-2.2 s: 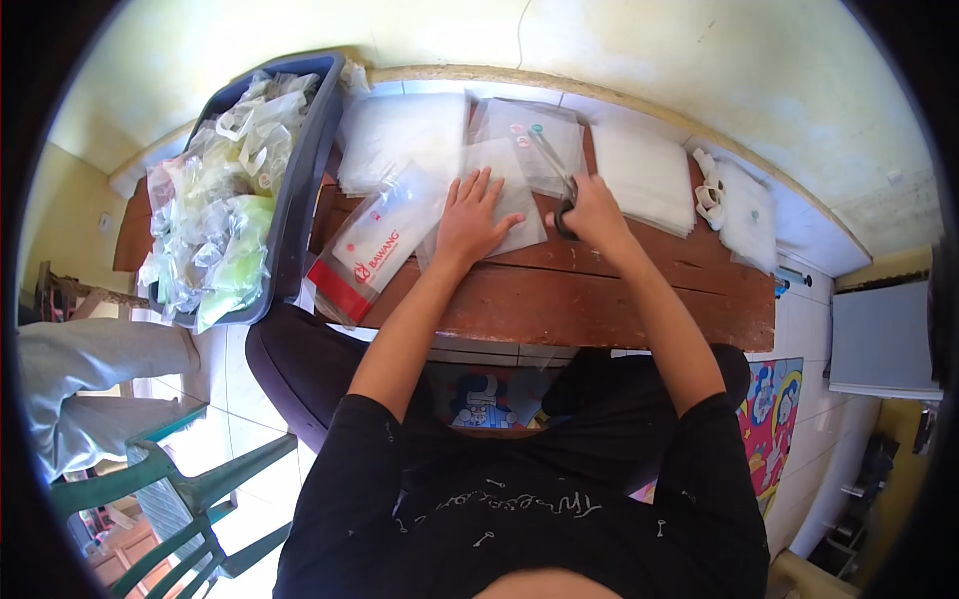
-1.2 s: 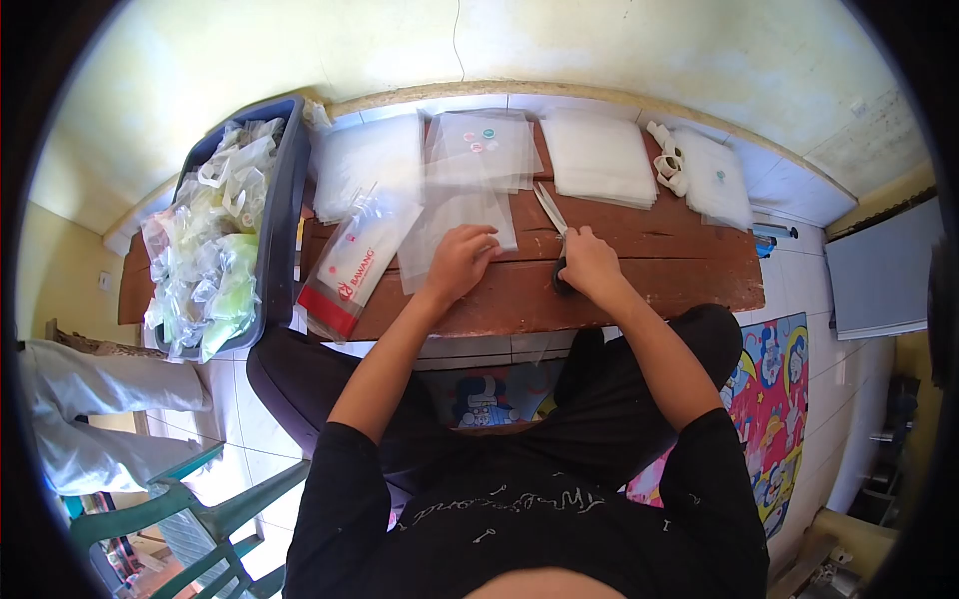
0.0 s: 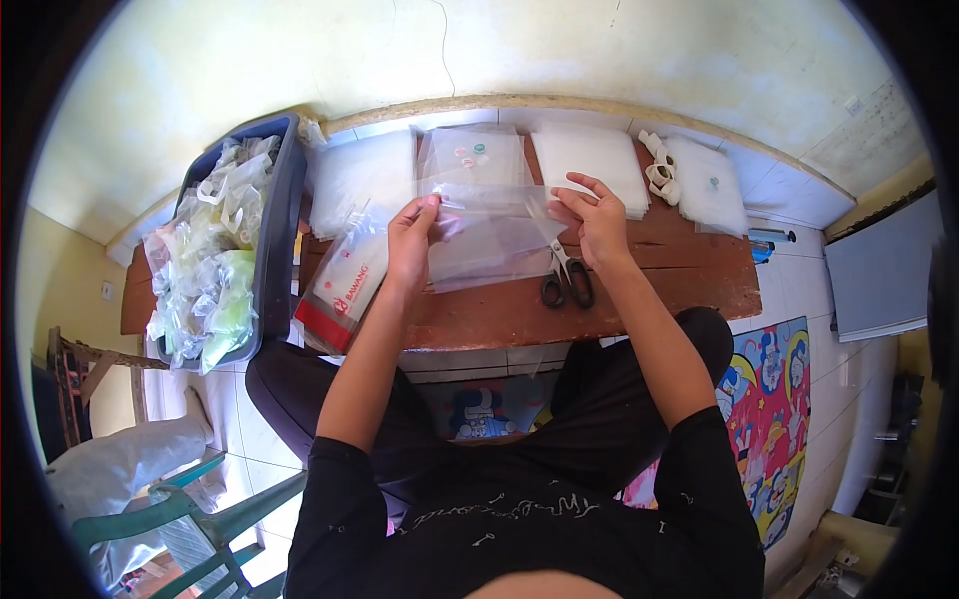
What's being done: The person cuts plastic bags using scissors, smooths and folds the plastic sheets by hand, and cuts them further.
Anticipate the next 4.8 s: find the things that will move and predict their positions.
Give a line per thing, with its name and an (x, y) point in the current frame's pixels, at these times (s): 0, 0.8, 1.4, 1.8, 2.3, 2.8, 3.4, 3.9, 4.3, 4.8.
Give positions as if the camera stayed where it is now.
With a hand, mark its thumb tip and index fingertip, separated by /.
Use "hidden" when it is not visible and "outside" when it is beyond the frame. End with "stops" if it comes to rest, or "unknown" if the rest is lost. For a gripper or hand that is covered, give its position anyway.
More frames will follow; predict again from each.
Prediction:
clear plastic sheet: (491, 235) (495, 230) (524, 261) (533, 250) (533, 251) (517, 237) (514, 237) (517, 244) (570, 191) (607, 160)
clear plastic sheet: (489, 235) (484, 230) (435, 244) stops
left hand: (433, 200)/(446, 199) (426, 180)/(438, 179) (463, 222)/(458, 213) (480, 233)/(475, 229) (494, 250)/(493, 242) (475, 232)/(468, 224) (470, 233)/(465, 226) (494, 232)/(499, 190) (534, 182)/(543, 132) (571, 155)/(571, 125)
right hand: (563, 191)/(567, 177) (563, 195)/(565, 173) (571, 214)/(573, 197) (577, 205)/(583, 193) (557, 227)/(575, 198) (507, 284)/(508, 255) (508, 276)/(514, 270) (558, 218)/(573, 211) (617, 170)/(620, 158) (642, 147)/(645, 135)

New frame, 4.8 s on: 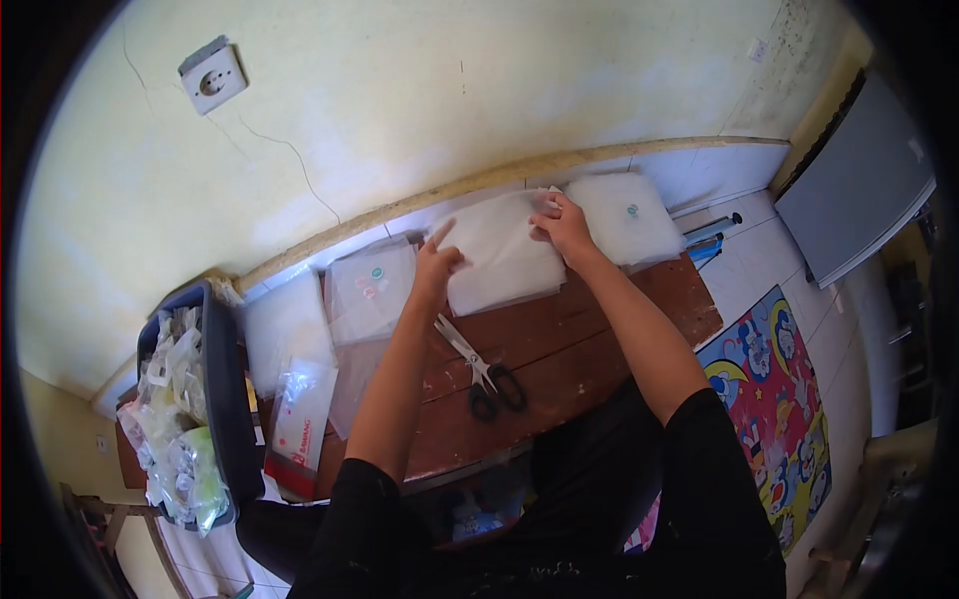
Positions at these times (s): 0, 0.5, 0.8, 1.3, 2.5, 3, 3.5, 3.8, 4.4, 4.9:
clear plastic sheet: (361, 383) (361, 383) (361, 383) (361, 383) (361, 383) (380, 373) (372, 376) (358, 389) (344, 384) (287, 320)
left hand: (459, 258)/(454, 221) (457, 269)/(436, 232) (456, 265)/(436, 238) (449, 268)/(451, 248) (473, 264)/(461, 240) (393, 351)/(382, 333) (386, 416)/(379, 399) (311, 382)/(289, 362) (279, 385)/(286, 380) (240, 331)/(232, 325)
right hand: (532, 218)/(535, 201) (540, 229)/(549, 204) (541, 230)/(547, 208) (538, 244)/(537, 220) (502, 272)/(502, 244) (407, 350)/(408, 322) (379, 369)/(390, 363) (335, 378)/(338, 369) (335, 376)/(345, 350) (286, 288)/(289, 276)

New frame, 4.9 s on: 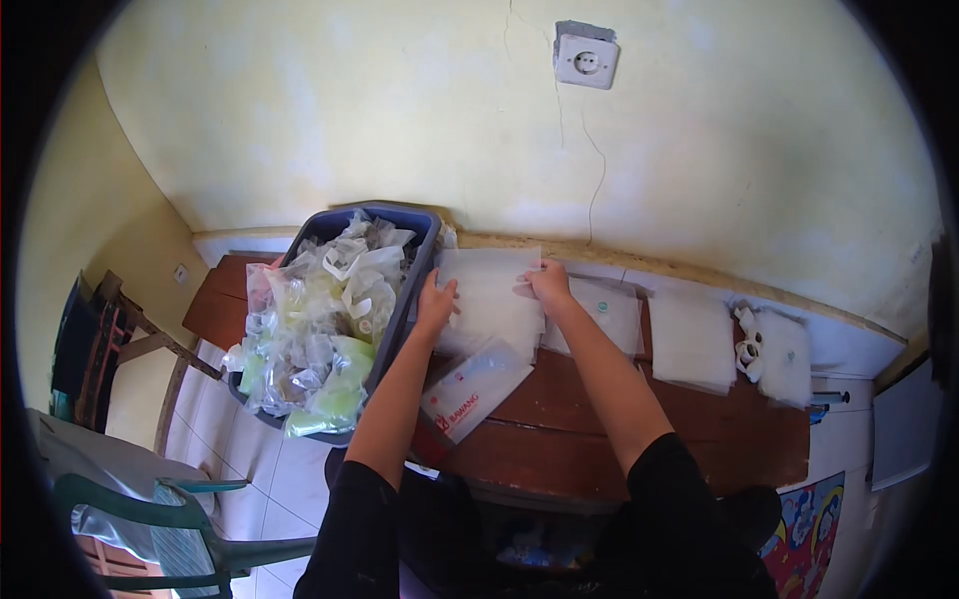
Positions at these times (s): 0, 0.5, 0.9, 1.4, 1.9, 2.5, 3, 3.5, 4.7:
red-printed plastic bag packet: (468, 395) (468, 395) (468, 395) (472, 391) (473, 415) (475, 416) stops
left hand: (456, 281)/(444, 270) (463, 304)/(456, 283) (458, 302)/(449, 285) (479, 317)/(472, 303) (496, 383)/(492, 360) (504, 388)/(509, 361) (519, 393)/(517, 371) (512, 393)/(513, 376) (523, 382)/(517, 371)
right hand: (525, 273)/(528, 263) (509, 301)/(518, 278) (490, 319)/(500, 297) (508, 326)/(507, 319) (508, 378)/(513, 372) (517, 383)/(518, 375) (523, 374)/(528, 369) (538, 359)/(544, 358) (548, 355)/(555, 354)

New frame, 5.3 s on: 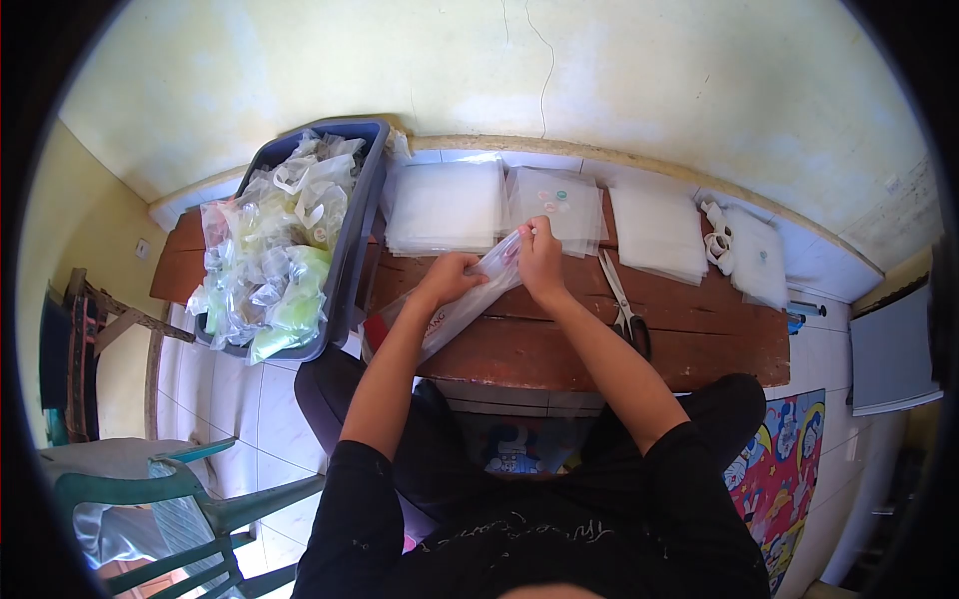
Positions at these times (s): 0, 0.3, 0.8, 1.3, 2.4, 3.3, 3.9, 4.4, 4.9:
red-printed plastic bag packet: (445, 313) (445, 311) (444, 311) (444, 311) (444, 313) (463, 312) (520, 379) stops
clear plastic bag: (501, 258) (496, 256) (495, 258) (503, 255) (504, 255) (565, 201) (567, 257) (556, 324) (554, 316)
left hand: (485, 281)/(481, 272) (483, 274)/(477, 265) (486, 274)/(484, 265) (482, 278)/(478, 269) (480, 278)/(479, 268) (490, 260)/(484, 244) (533, 215)/(540, 200) (506, 263)/(504, 255) (508, 259)/(480, 228)
right hand: (520, 226)/(527, 228) (501, 248)/(511, 244) (505, 242)/(504, 248) (527, 222)/(527, 237) (534, 211)/(530, 224) (653, 145)/(630, 148) (667, 176)/(638, 165) (603, 250)/(597, 244) (598, 282)/(596, 270)

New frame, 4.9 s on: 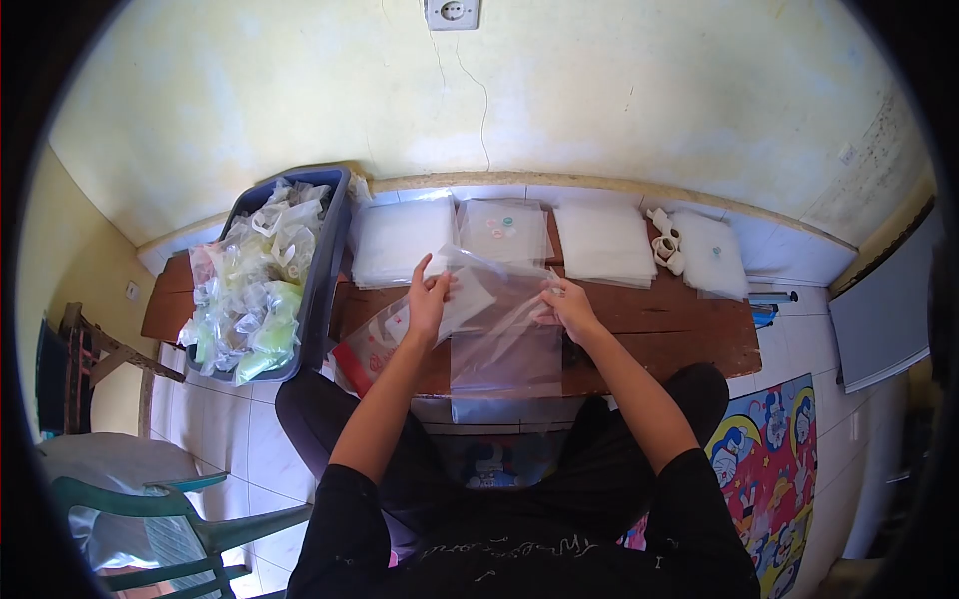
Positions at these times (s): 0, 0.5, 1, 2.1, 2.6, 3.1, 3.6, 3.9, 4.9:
clear plastic bag: (503, 329) (497, 336) (495, 329) (497, 271) (519, 289) (493, 298) (496, 309) (499, 302) (478, 359)
left hand: (455, 281)/(430, 257) (453, 333)/(455, 300) (452, 292)/(442, 271) (471, 253)/(465, 251) (459, 271)/(459, 274) (483, 284)/(488, 274) (483, 261)/(481, 253) (480, 250)/(482, 258) (444, 302)/(448, 308)
right hand: (542, 294)/(541, 284) (539, 322)/(542, 304) (537, 302)/(546, 264) (526, 262)/(538, 237) (547, 252)/(544, 240) (526, 269)/(530, 231) (510, 257)/(513, 254) (508, 255)/(513, 254) (527, 318)/(531, 311)

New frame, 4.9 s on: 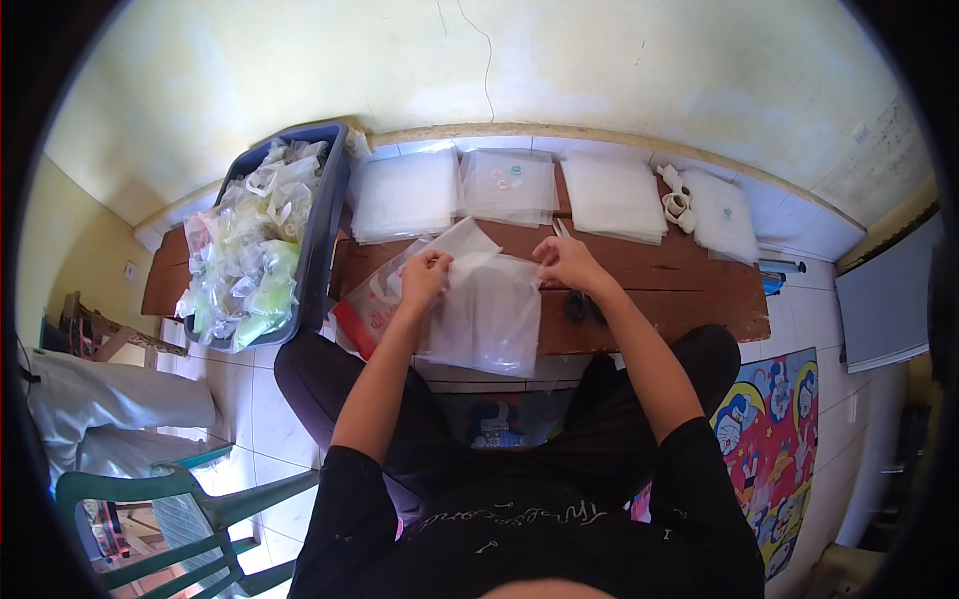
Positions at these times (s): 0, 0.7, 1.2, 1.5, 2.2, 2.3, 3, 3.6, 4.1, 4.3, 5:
red-printed plastic bag packet: (402, 283) (389, 289) (389, 296) (384, 302) (372, 269) stops
clear plastic bag: (484, 313) (491, 333) (483, 347) (482, 350) (418, 265) (422, 261) (494, 276) (483, 277) stops
left hand: (448, 255)/(452, 261) (467, 282)/(467, 284) (479, 293)/(479, 290) (469, 281)/(467, 276) (374, 239)/(378, 239) (373, 234)/(379, 235) (440, 242)/(440, 246) (443, 256)/(429, 231) (491, 230)/(484, 215) (520, 223)/(508, 216) (529, 207)/(519, 205)
right hand: (535, 271)/(539, 263) (439, 253)/(468, 249) (415, 276)/(436, 256) (416, 265)/(421, 253) (400, 213)/(398, 198) (411, 217)/(413, 197) (527, 253)/(536, 235) (488, 256)/(506, 217) (472, 278)/(484, 244) stops

